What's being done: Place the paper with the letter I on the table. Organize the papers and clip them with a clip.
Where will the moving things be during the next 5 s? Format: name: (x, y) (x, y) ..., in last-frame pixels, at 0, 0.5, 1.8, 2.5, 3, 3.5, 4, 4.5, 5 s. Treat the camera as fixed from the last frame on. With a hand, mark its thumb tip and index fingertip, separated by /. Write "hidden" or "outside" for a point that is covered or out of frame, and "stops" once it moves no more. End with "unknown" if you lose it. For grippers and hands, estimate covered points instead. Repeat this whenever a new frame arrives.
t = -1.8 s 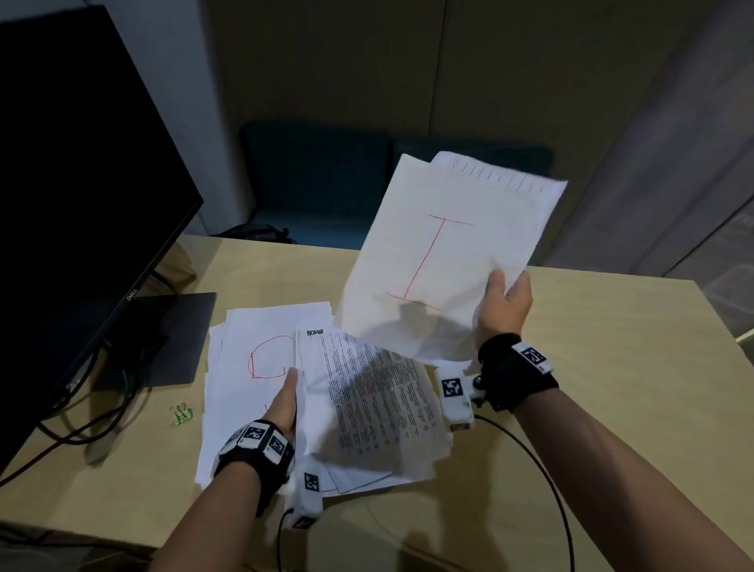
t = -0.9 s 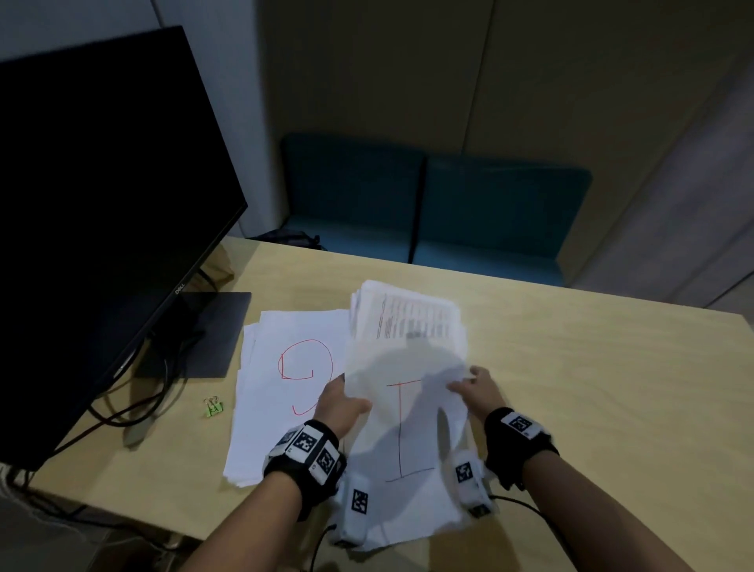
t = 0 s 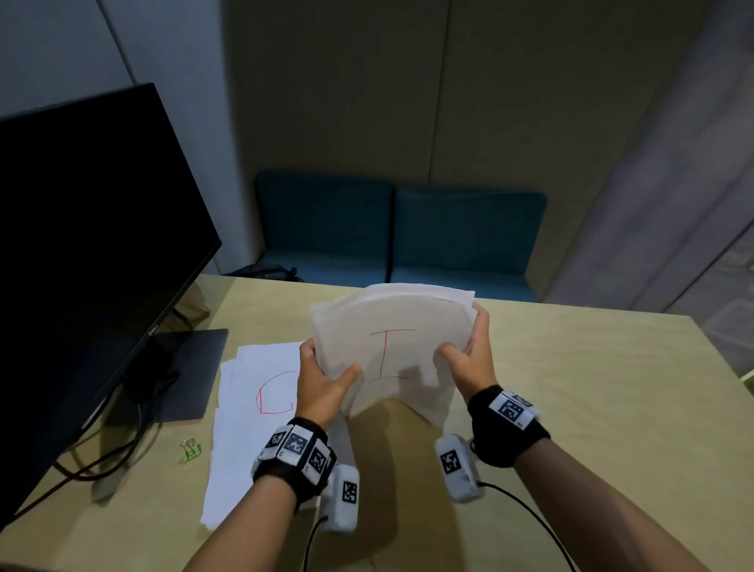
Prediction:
paper with red letter I: (391, 351) (399, 340) (286, 420) (334, 333) (345, 358) (344, 362) (342, 363) (370, 326) (365, 379)
left hand: (357, 367)/(327, 342) (350, 357)/(332, 336) (241, 438)/(233, 441) (291, 369)/(285, 346) (293, 388)/(287, 376) (288, 388)/(281, 374) (295, 405)/(289, 402) (332, 378)/(335, 367) (323, 345)/(334, 331)
right hand: (442, 346)/(460, 303) (457, 337)/(466, 317) (334, 410)/(346, 407) (387, 340)/(388, 308) (407, 374)/(402, 352) (403, 378)/(395, 364) (398, 384)/(394, 377) (396, 379)/(396, 374) (382, 336)/(381, 286)

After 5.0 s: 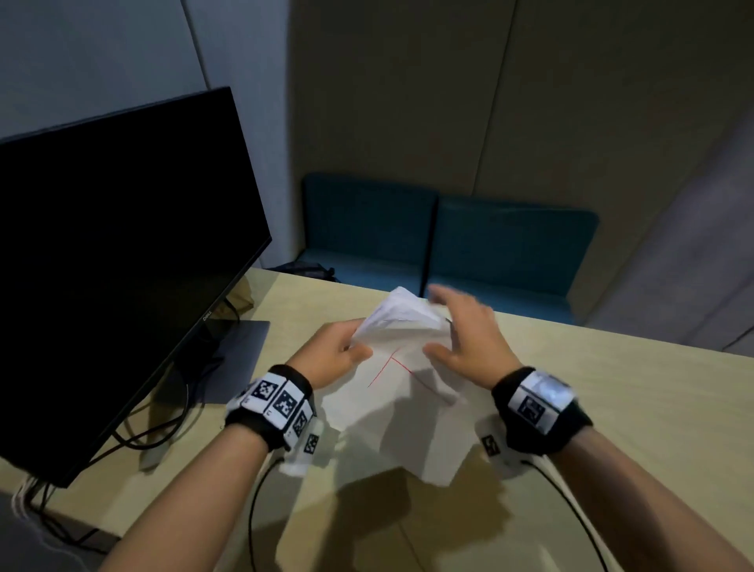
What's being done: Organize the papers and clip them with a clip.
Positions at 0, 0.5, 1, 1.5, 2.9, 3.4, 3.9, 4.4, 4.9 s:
paper with red letter I: (406, 387) (395, 442) (322, 540) (273, 550) (395, 441) (410, 446) (408, 422) (408, 359) (379, 393)
green binder clip: (229, 433) (229, 433) (229, 433) (224, 435) (433, 342) (435, 350) (418, 323) (410, 265) (378, 328)
left hand: (368, 348)/(379, 336) (328, 368)/(322, 365) (256, 474)/(242, 473) (214, 495)/(199, 493) (394, 350)/(391, 345) (408, 349)/(401, 349) (384, 327)/(379, 323) (368, 341)/(349, 326) (337, 405)/(326, 385)
right hand: (428, 345)/(430, 296) (424, 395)/(419, 383) (369, 446)/(382, 431) (225, 425)/(232, 413) (437, 348)/(428, 330) (439, 356)/(433, 343) (449, 347)/(478, 298) (450, 373)/(447, 362) (418, 401)/(430, 371)

